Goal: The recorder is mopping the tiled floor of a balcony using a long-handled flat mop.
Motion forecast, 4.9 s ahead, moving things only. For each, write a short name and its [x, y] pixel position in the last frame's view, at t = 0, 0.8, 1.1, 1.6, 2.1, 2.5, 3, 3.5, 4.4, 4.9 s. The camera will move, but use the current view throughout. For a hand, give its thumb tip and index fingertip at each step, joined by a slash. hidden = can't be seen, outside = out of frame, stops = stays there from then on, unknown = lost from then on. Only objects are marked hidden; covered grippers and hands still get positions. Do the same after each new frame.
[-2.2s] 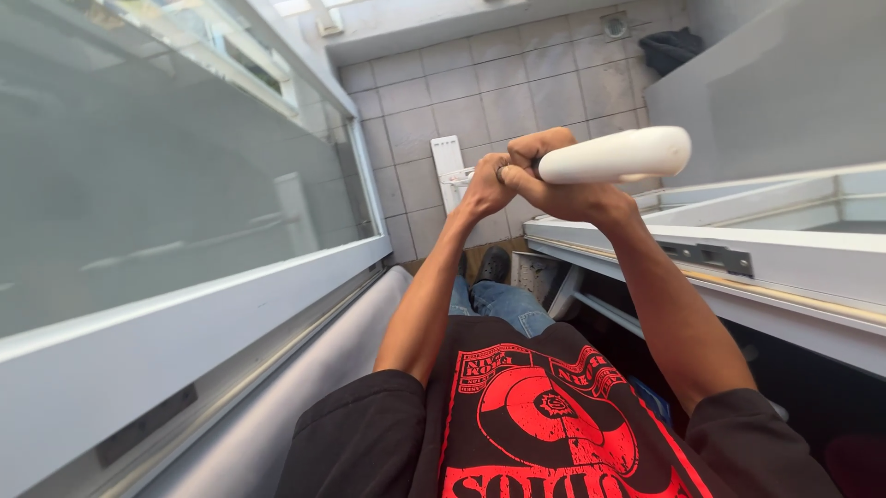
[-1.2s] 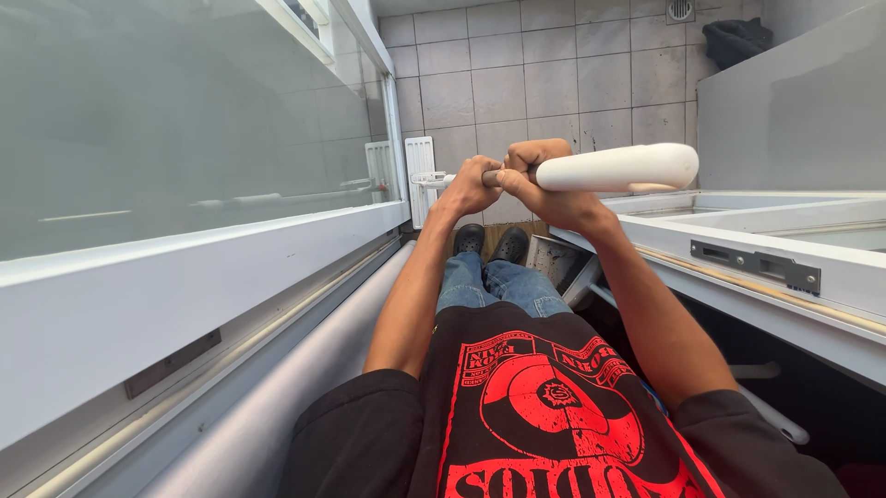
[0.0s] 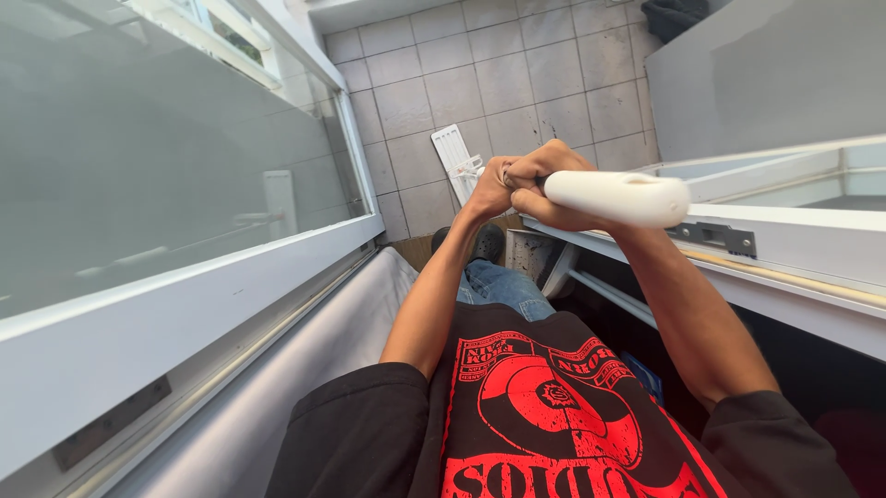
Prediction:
white long-handled flat mop: [509, 177] [550, 154] [552, 153] [513, 152] [449, 181] [436, 186] [419, 192] [430, 194] [521, 155] [550, 145]
left hand: [536, 188]/[536, 183] [557, 160]/[545, 157] [563, 160]/[555, 163] [534, 162]/[533, 162] [463, 186]/[459, 191] [456, 192]/[446, 198] [437, 200]/[427, 202] [449, 199]/[443, 204] [539, 177]/[540, 173] [567, 167]/[564, 161]
right hand: [527, 197]/[554, 189] [540, 195]/[568, 175] [542, 191]/[570, 175] [515, 159]/[552, 157] [445, 186]/[485, 184] [432, 190]/[470, 188] [413, 202]/[449, 201] [433, 202]/[467, 199] [536, 163]/[564, 154] [557, 167]/[583, 155]

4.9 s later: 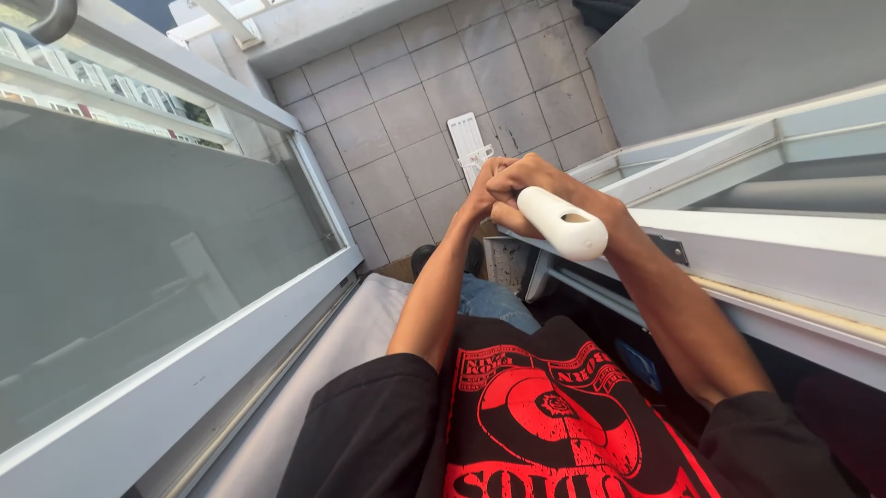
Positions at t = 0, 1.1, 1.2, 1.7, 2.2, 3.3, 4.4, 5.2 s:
white long-handled flat mop: [498, 180] [456, 184] [443, 192] [395, 225] [426, 218] [492, 191] [372, 121] [420, 93]
left hand: [524, 191]/[520, 185] [491, 177]/[488, 183] [473, 188]/[467, 194] [410, 222]/[411, 228] [445, 220]/[453, 215] [520, 193]/[514, 188] [392, 132]/[394, 133] [433, 118]/[426, 124]
right hand: [505, 211]/[527, 197] [451, 205]/[493, 200] [439, 208]/[480, 199] [390, 238]/[425, 232] [436, 239]/[467, 225] [484, 237]/[513, 216] [362, 99]/[376, 111] [434, 58]/[470, 74]

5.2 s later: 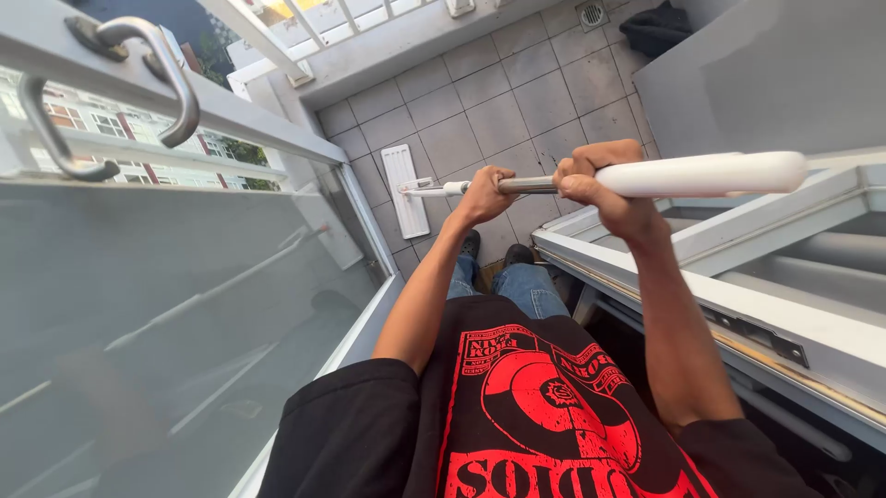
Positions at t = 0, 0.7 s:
white long-handled flat mop: [521, 185] [619, 177]
left hand: [517, 192]/[509, 198] [611, 185]/[598, 181]
right hand: [567, 185]/[601, 198] [660, 203]/[703, 203]

